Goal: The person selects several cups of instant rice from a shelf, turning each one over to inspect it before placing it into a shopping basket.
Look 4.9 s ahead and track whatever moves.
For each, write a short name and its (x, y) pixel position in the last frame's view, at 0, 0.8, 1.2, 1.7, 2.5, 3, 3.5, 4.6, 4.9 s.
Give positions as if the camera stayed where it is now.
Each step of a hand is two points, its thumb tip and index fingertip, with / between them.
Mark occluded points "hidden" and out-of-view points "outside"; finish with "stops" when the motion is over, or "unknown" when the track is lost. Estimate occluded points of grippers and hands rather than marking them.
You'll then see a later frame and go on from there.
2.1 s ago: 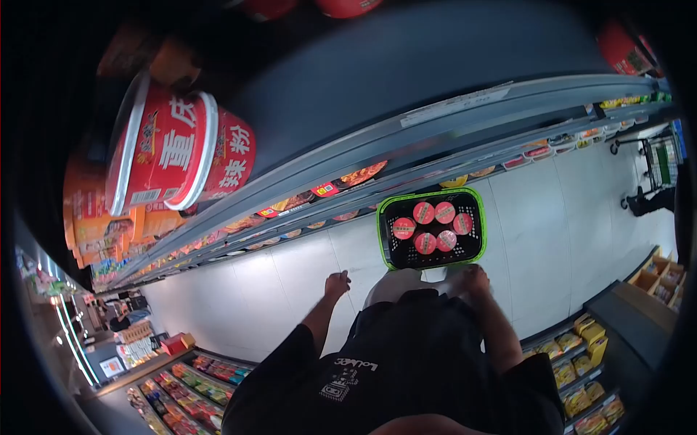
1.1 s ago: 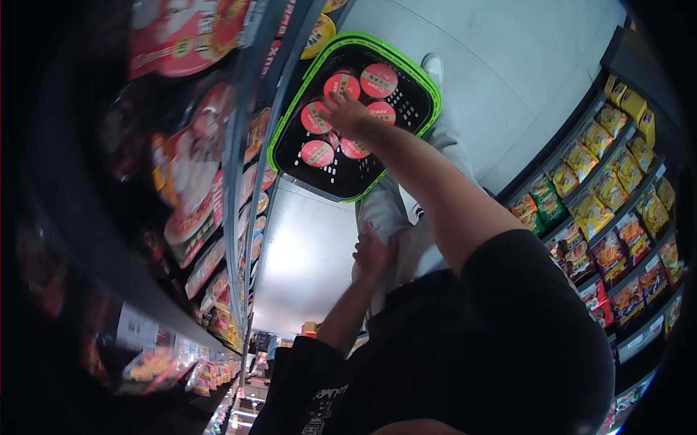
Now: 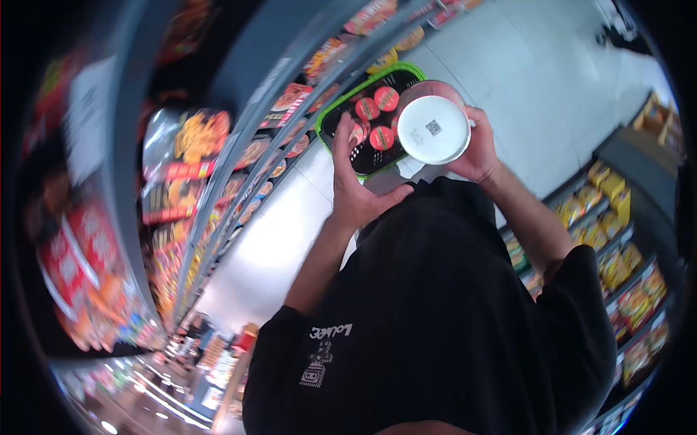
red instant rice cup with yellow label: (432, 123) (275, 204) (279, 227) (265, 243) (67, 198) (75, 196) stops
left hand: (411, 191)/(343, 122) (283, 249)/(180, 230) (311, 304)/(189, 288) (299, 322)/(183, 315) (281, 293)/(199, 288) (283, 275)/(220, 261) (349, 202)/(335, 192) (361, 140)/(347, 120) (352, 136)/(335, 133)
right hand: (462, 109)/(418, 103) (323, 214)/(298, 155) (321, 256)/(298, 165) (309, 251)/(286, 199) (80, 231)/(43, 217) (87, 243)/(32, 255) (438, 172)/(453, 142) (430, 178)/(450, 163) (431, 169)/(449, 153)

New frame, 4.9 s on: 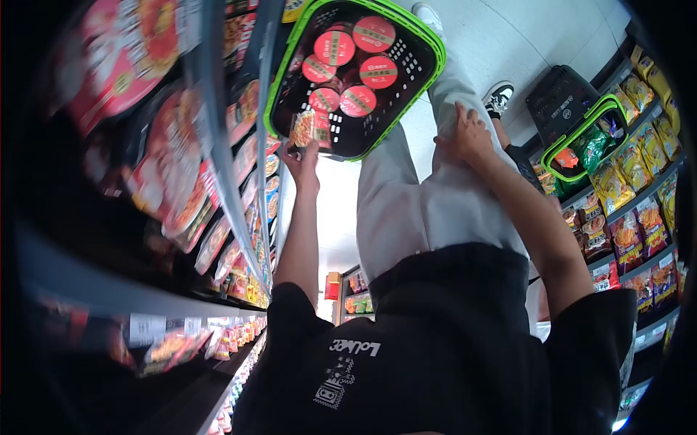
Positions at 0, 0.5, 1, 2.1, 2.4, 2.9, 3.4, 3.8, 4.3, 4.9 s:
red instant rice cup with braised beef picture: (309, 129) (315, 387) outside outside outside outside stops
left hand: (310, 142)/(291, 141) (272, 383)/(271, 344) outside outside outside outside (288, 430)/(242, 419) (331, 274)/(298, 247) (360, 135)/(328, 111) (368, 110)/(330, 100)
right hand: (439, 143)/(460, 103) (346, 428)/(278, 415) outside outside unknown

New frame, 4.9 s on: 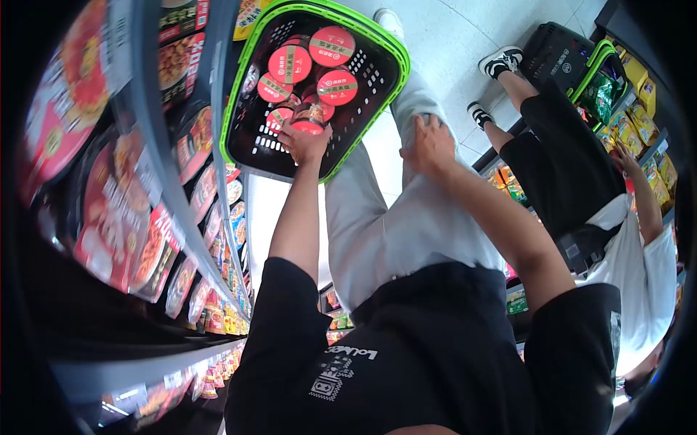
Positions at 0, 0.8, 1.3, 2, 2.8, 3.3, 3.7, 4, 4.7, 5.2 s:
red instant rice cup with black rim: (311, 116) outside outside outside hidden hidden hidden hidden hidden hidden
left hand: (328, 130)/(287, 122) outside outside outside outside outside outside outside unknown
right hand: (406, 154)/(419, 117) outside outside outside unknown

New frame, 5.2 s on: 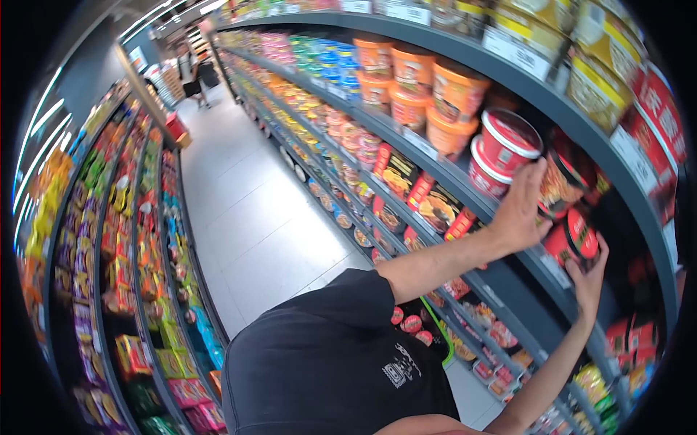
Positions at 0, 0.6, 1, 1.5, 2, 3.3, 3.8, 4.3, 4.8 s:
red instant rice cup with black rim: (571, 240) (571, 238) (571, 239) (570, 240) (571, 239) (575, 242) (576, 242) (576, 243) (602, 265)
left hand: (546, 224)/(538, 160) (559, 212)/(538, 154) (555, 211)/(535, 154) (551, 210)/(532, 155) (549, 209)/(532, 157) (551, 205)/(540, 159) (554, 209)/(537, 161) stops
right hand: (571, 262)/(595, 233) (572, 262)/(595, 231) (572, 262)/(595, 232) (571, 261)/(595, 235) (573, 264)/(601, 232) (565, 263)/(600, 232) (565, 260)/(605, 232) (564, 257)/(605, 231) (590, 281)/(624, 258)

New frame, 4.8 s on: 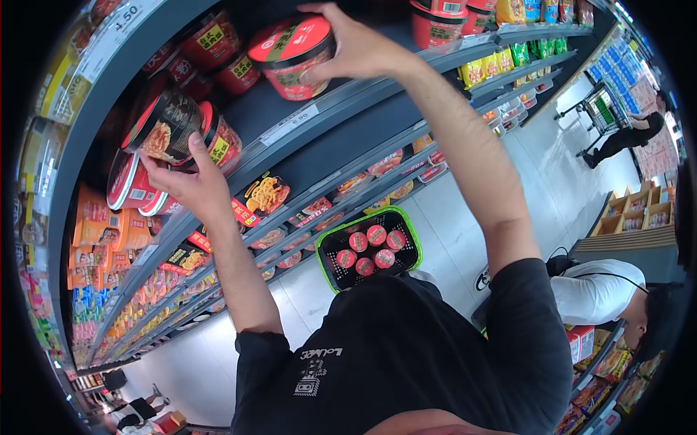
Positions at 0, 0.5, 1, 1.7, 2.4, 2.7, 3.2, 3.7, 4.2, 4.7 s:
red instant rice cup with braised beef picture: (166, 126) (165, 127) (163, 131) (163, 130) (168, 121) (173, 115) (307, 55) (365, 70) (342, 119) (326, 163)
red instant rice cup with black rim: (294, 58) (344, 47) (379, 36) (386, 41) stops
left hand: (197, 134)/(143, 150) (196, 134)/(143, 153) (198, 134)/(142, 153) (219, 146)/(149, 168) (223, 149)/(150, 172) (225, 150)/(151, 172) (227, 148)/(155, 164) (382, 155)/(282, 58) (375, 189)/(285, 102) (339, 200)/(239, 154)
right hand: (307, 82)/(306, 15) (344, 53)/(335, 12) (405, 60)/(380, 18) (198, 130)/(201, 47) (176, 137)/(169, 81) (174, 132)/(177, 71) (333, 79)/outside (415, 44)/(364, 52) (389, 82)/(348, 90) (345, 167)/(340, 92)

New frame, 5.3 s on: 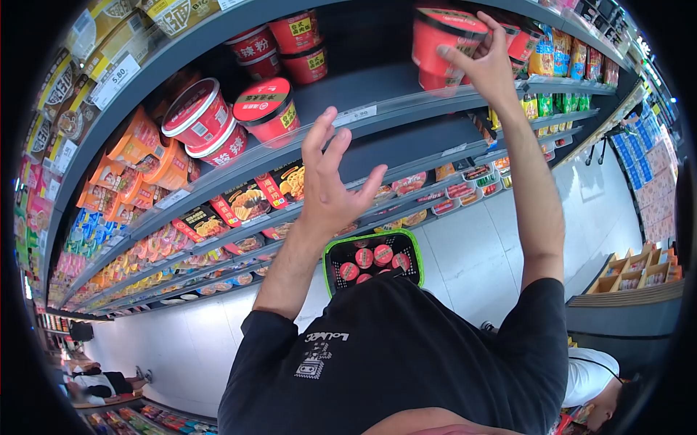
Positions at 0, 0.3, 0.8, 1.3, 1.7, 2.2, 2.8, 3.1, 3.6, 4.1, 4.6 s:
left hand: (379, 168)/(349, 130) (365, 173)/(331, 138) (283, 135)/(232, 113) (277, 123)/(248, 109) (270, 127)/(246, 111) (286, 123)/(246, 107) (281, 126)/(243, 107) (281, 131)/(243, 106) (334, 302)/(324, 285) (348, 330)/(337, 315) (346, 332)/(338, 317)
right hand: (441, 51)/(476, 15) (442, 39)/(481, 12) (438, 41)/(481, 17) (443, 57)/(494, 37) (471, 176)/(498, 165) (439, 294)/(454, 285) (441, 295)/(456, 287) (439, 299)/(454, 292) (427, 302)/(439, 295) (395, 275)/(404, 265) (380, 259)/(381, 246)

